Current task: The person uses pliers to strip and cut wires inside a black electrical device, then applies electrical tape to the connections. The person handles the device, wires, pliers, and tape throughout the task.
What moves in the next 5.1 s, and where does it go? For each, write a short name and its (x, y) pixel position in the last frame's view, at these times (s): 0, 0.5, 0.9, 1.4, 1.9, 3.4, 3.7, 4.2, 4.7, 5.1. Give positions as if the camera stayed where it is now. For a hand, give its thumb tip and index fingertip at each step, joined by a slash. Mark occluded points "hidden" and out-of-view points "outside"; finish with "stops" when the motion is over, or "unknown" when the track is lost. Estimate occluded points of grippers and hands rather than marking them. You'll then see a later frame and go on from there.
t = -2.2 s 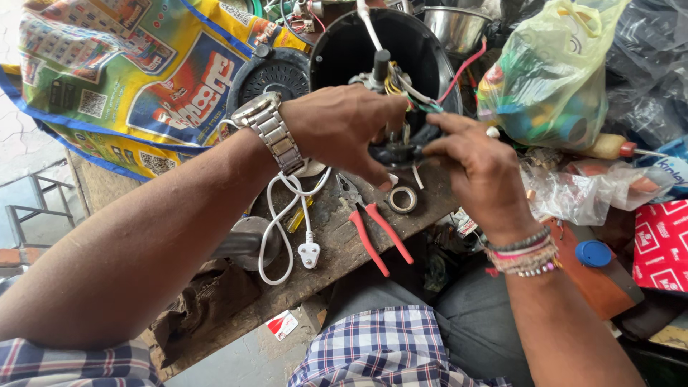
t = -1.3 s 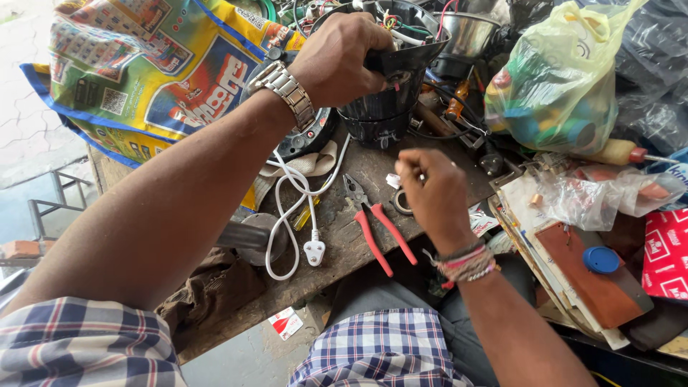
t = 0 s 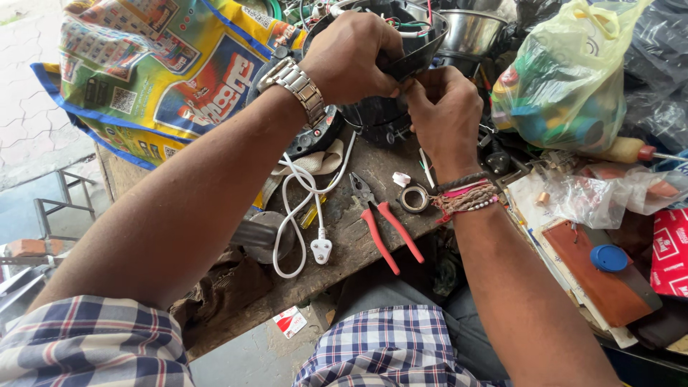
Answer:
red-handled pliers: (377, 216) (377, 216) (377, 216) (377, 216) (373, 211) (456, 139) (455, 139) (449, 145) (441, 152) (445, 151)
right hand: (408, 78)/(417, 87) (410, 78)/(417, 89) (417, 82)/(411, 95) (427, 80)/(407, 97) (378, 265)/(381, 230) (442, 195)/(453, 137) (439, 194)/(451, 138) (426, 193)/(442, 140) (447, 197)/(421, 166) (444, 200)/(447, 152)

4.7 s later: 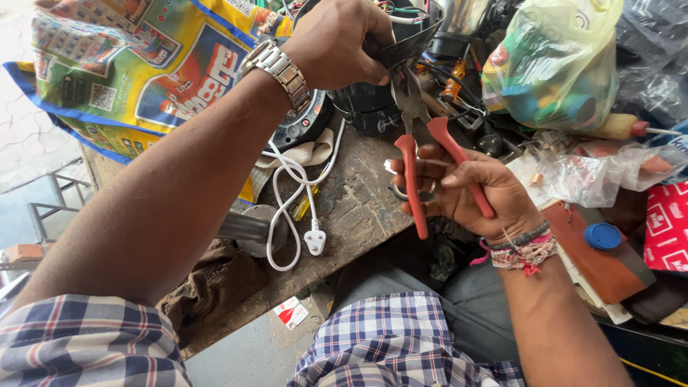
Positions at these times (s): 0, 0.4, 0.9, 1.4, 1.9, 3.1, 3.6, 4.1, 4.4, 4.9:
red-handled pliers: (424, 138) (430, 137) (428, 131) (425, 137) (428, 131) (435, 130) (419, 149) (433, 153) (431, 136) (430, 135)
right hand: (435, 184)/(409, 155) (434, 188)/(435, 140) (422, 179)/(429, 130) (420, 189)/(424, 139) (413, 179)/(423, 133) (418, 180)/(434, 130) (437, 179)/(405, 149) (431, 202)/(431, 159) (423, 187)/(433, 137) (412, 181)/(428, 134)

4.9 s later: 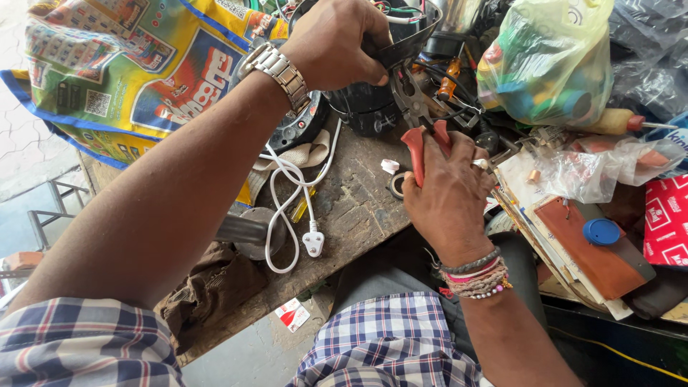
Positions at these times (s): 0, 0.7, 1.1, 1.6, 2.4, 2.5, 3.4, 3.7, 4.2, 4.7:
red-handled pliers: (427, 133) (420, 141) (429, 135) (419, 137) (426, 132) (427, 133) (418, 135) (416, 136) (415, 140) (414, 142)
left hand: (378, 82)/(382, 49) (379, 85)/(382, 51) (378, 83)/(383, 53) (377, 84)/(383, 53) (373, 83)/(377, 54) (376, 82)/(381, 52) (375, 83)/(378, 51) (373, 85)/(376, 52) (368, 84)/(370, 59) (371, 81)/(375, 49)
right hand: (410, 180)/(425, 132) (421, 181)/(404, 148) (419, 182)/(424, 136) (406, 182)/(413, 140) (417, 177)/(422, 132) (417, 178)/(422, 132) (409, 179)/(414, 137) (412, 175)/(414, 136) (415, 183)/(398, 148) (415, 183)/(399, 155)

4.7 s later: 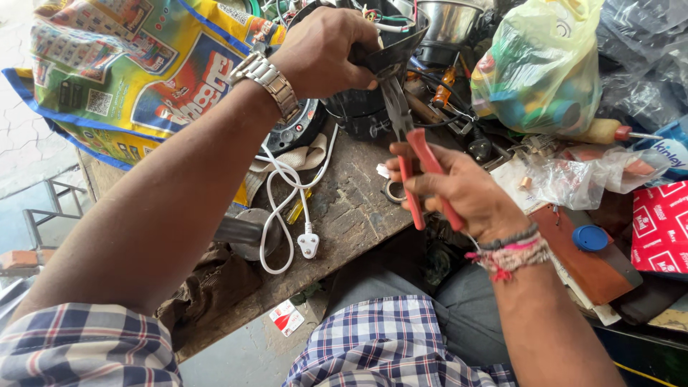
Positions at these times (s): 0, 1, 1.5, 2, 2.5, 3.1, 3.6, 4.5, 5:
red-handled pliers: (412, 146) (357, 219) stops
small white plastic knob: (384, 171) (379, 164) (416, 114) (427, 108) (404, 92) (394, 83) (391, 85) (372, 81) (373, 80)
left hand: (369, 85)/(374, 53) (375, 77)/(377, 40) (376, 74)/(377, 41) (373, 78)/(378, 48) (375, 76)/(386, 39) (377, 81)/(384, 42) (374, 89)/(383, 49) (376, 84)/(353, 40) (377, 82)/(366, 45)
right hand: (412, 186)/(396, 159) (382, 165)/(376, 154) (416, 119)/(418, 99) (432, 121)/(427, 85) (411, 97)/(411, 90) (397, 89)/(406, 82) (391, 94)/(398, 88) (378, 90)/(385, 45) (374, 83)/(387, 50)

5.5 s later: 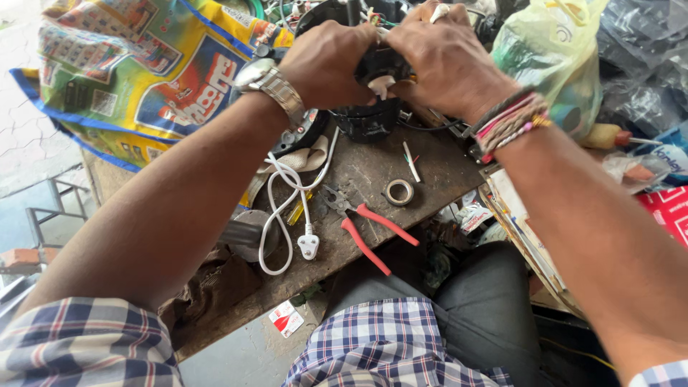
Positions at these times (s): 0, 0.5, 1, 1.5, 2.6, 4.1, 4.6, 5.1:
left hand: (376, 97)/(367, 56) (354, 74)/(375, 48) (352, 78)/(383, 46) (356, 76)/(385, 47) (349, 71)/(387, 36) (357, 70)/(384, 43) (356, 69)/(383, 45) (361, 71)/(382, 49)
right hand: (390, 88)/(401, 52) (384, 109)/(404, 108) (398, 93)/(388, 103) (388, 94)/(391, 98) (399, 88)/(388, 101) (316, 167)/(358, 170) (334, 163)/(373, 177) (386, 96)/(401, 84)

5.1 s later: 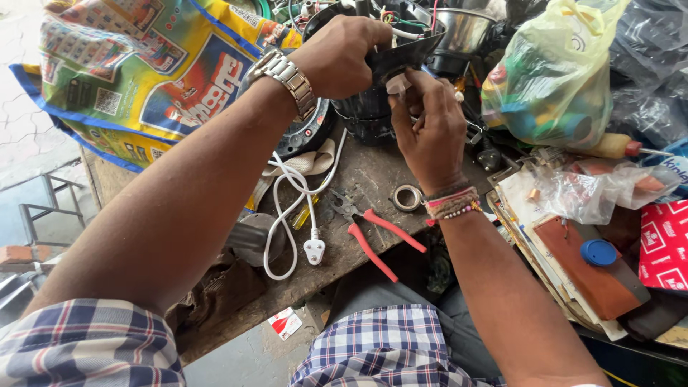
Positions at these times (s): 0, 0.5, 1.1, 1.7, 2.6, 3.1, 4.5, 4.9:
black mixer grinder housing with motor and wires: (376, 74) (377, 72) (381, 72) (378, 72) (379, 74) (389, 76) (400, 100) (405, 101)
small white plastic knob: (398, 85) (402, 93) (403, 88) (402, 93) (403, 93) (417, 124) (416, 182) (419, 184)
left hand: (367, 70)/(389, 48) (367, 76)/(394, 55) (360, 75)/(394, 50) (365, 77)/(389, 59) (362, 82)/(388, 59) (381, 121)/(402, 96) (388, 43)/(375, 37) (397, 49)/(395, 27)
right hand: (393, 96)/(409, 84) (430, 89)/(426, 102) (416, 94)/(400, 103) (406, 95)/(403, 111) (413, 99)/(404, 106) (413, 153)/(425, 140) (484, 180)/(485, 162) (495, 155)/(496, 140)

